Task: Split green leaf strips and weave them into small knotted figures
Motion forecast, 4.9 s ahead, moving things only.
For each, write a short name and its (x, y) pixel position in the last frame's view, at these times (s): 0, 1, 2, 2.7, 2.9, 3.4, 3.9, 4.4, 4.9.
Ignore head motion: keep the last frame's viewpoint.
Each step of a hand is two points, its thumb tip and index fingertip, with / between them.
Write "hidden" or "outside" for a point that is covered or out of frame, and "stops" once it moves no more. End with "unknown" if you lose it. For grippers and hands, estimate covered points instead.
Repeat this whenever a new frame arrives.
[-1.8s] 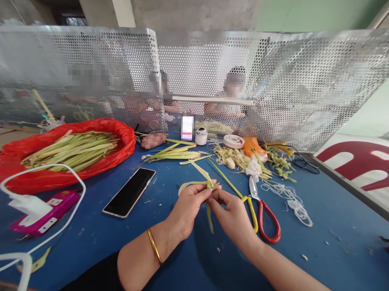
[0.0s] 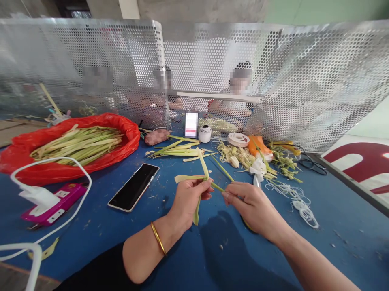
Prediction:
knotted green leaf strips: (207, 179) (211, 184) (223, 195) (222, 201) (226, 214) (227, 208) (223, 198) (216, 190) (212, 184)
left hand: (215, 179)/(213, 182) (217, 184)/(216, 187) (226, 199)/(221, 209) (224, 194)/(229, 208) (231, 210)/(227, 221) (236, 214)/(222, 232) (224, 191)/(231, 205) (218, 184)/(218, 194) (213, 181)/(218, 182)
right hand: (224, 192)/(229, 208) (211, 212)/(211, 224) (225, 185)/(223, 190) (237, 172)/(236, 167) (213, 195)/(215, 201) (219, 192)/(224, 198) (228, 179)/(222, 178) (219, 193)/(221, 200) (219, 191)/(216, 192)

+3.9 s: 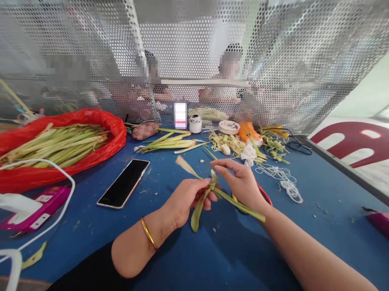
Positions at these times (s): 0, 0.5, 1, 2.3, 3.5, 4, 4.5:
knotted green leaf strips: (212, 186) (206, 178) (202, 174) (206, 178) (200, 172) (199, 174) (198, 166)
left hand: (213, 179)/(220, 192) (207, 173)/(208, 183) (202, 170)/(207, 171) (204, 175)/(210, 175) (197, 166)/(206, 170) (205, 174)/(207, 173) (201, 168)/(205, 165)
right hand: (216, 166)/(211, 166) (208, 182)/(210, 188) (208, 180)/(205, 181) (212, 177)/(207, 180) (215, 178)/(210, 168) (204, 192)/(199, 198) (206, 178)/(208, 176)

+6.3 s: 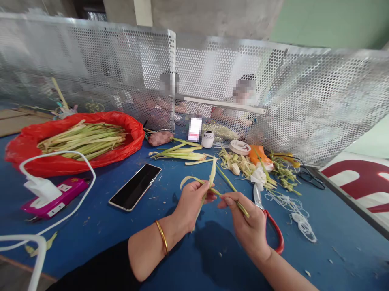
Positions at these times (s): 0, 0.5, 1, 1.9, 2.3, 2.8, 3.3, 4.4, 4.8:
knotted green leaf strips: (210, 185) (210, 187) (204, 181) (205, 174) (208, 179) (209, 182) (212, 181) (213, 184) (192, 176)
left hand: (211, 182)/(213, 186) (214, 186)/(212, 188) (210, 180)/(207, 180) (202, 167)/(209, 174) (209, 172)/(215, 179) (211, 177)/(214, 181) (212, 178)/(216, 183) (216, 182)/(218, 185) (199, 175)/(197, 177)
right hand: (226, 199)/(220, 201) (219, 210)/(209, 211) (209, 216)/(199, 211) (223, 208)/(224, 212) (223, 201)/(225, 194) (224, 203)/(226, 200) (227, 198)/(228, 201) (236, 193)/(227, 203) (206, 203)/(211, 220)

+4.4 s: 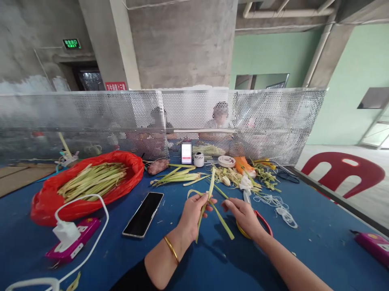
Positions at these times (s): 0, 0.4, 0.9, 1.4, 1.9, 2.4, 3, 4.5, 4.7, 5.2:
knotted green leaf strips: (208, 196) (192, 193) (207, 206) (212, 212) (218, 219) (219, 217) (224, 208) (204, 206) (207, 208) (210, 211)
left hand: (210, 194)/(213, 197) (197, 191)/(196, 193) (209, 207)/(209, 206) (215, 212)/(217, 212) (221, 221)/(223, 222) (223, 218)/(225, 220) (208, 202)/(208, 206) (204, 200)/(209, 202) (208, 204)/(211, 206) (210, 204)/(215, 208)
right hand: (226, 199)/(223, 211) (206, 212)/(212, 226) (209, 219)/(214, 233) (218, 197)/(222, 207) (217, 200)/(219, 209) (219, 197)/(219, 204) (228, 188)/(228, 196) (211, 231)/(206, 228) (206, 239)/(198, 235) (219, 202)/(221, 209)

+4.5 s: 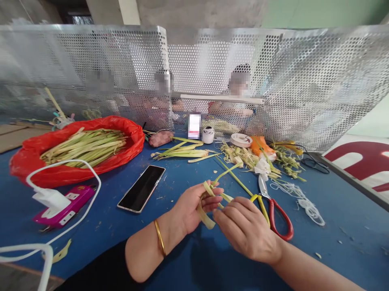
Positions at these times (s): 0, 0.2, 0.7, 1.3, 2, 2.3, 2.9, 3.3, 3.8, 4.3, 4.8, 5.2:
knotted green leaf strips: (211, 189) (215, 192) (218, 196) (208, 185) (223, 200) (228, 200) (226, 196) (213, 186) (221, 193) (220, 194) (220, 197) (228, 210)
left hand: (212, 182)/(217, 185) (216, 187)/(220, 189) (219, 188)/(225, 192) (208, 180)/(214, 182) (226, 199)/(226, 208) (224, 197)/(231, 211) (230, 202)/(228, 200) (217, 188)/(217, 189) (223, 197)/(221, 194) (223, 198)/(219, 197) (224, 202)/(220, 203) (224, 210)/(224, 219)
right hand: (219, 220)/(212, 216) (211, 228)/(201, 221) (232, 188)/(233, 195) (225, 191)/(220, 180) (231, 194)/(228, 201) (230, 190)/(236, 201) (227, 187)/(233, 200) (230, 194)/(224, 186) (231, 193)/(232, 205) (230, 198)/(234, 209) (226, 199)/(227, 203) (226, 198)/(230, 205)

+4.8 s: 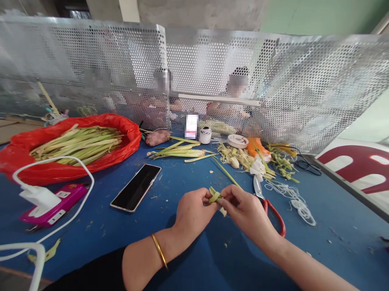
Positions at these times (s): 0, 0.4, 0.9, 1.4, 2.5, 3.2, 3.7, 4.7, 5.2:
knotted green leaf strips: (215, 197) (222, 210) (227, 209) (221, 207) (213, 188) (212, 186) (211, 191) (220, 198) (222, 205)
left hand: (219, 202)/(215, 203) (218, 210)/(219, 219) (233, 216)/(229, 231) (228, 208)/(227, 226) (224, 197)/(224, 200) (219, 185)/(218, 187) (223, 197)/(218, 195) (225, 193)/(222, 206) (228, 202)/(226, 217)
right hand: (221, 199)/(222, 203) (220, 198)/(224, 205) (230, 185)/(231, 191) (234, 180)/(230, 176) (211, 200)/(207, 212) (211, 217)/(212, 231) (219, 195)/(220, 204) (222, 189)/(225, 202) (226, 184)/(226, 192)

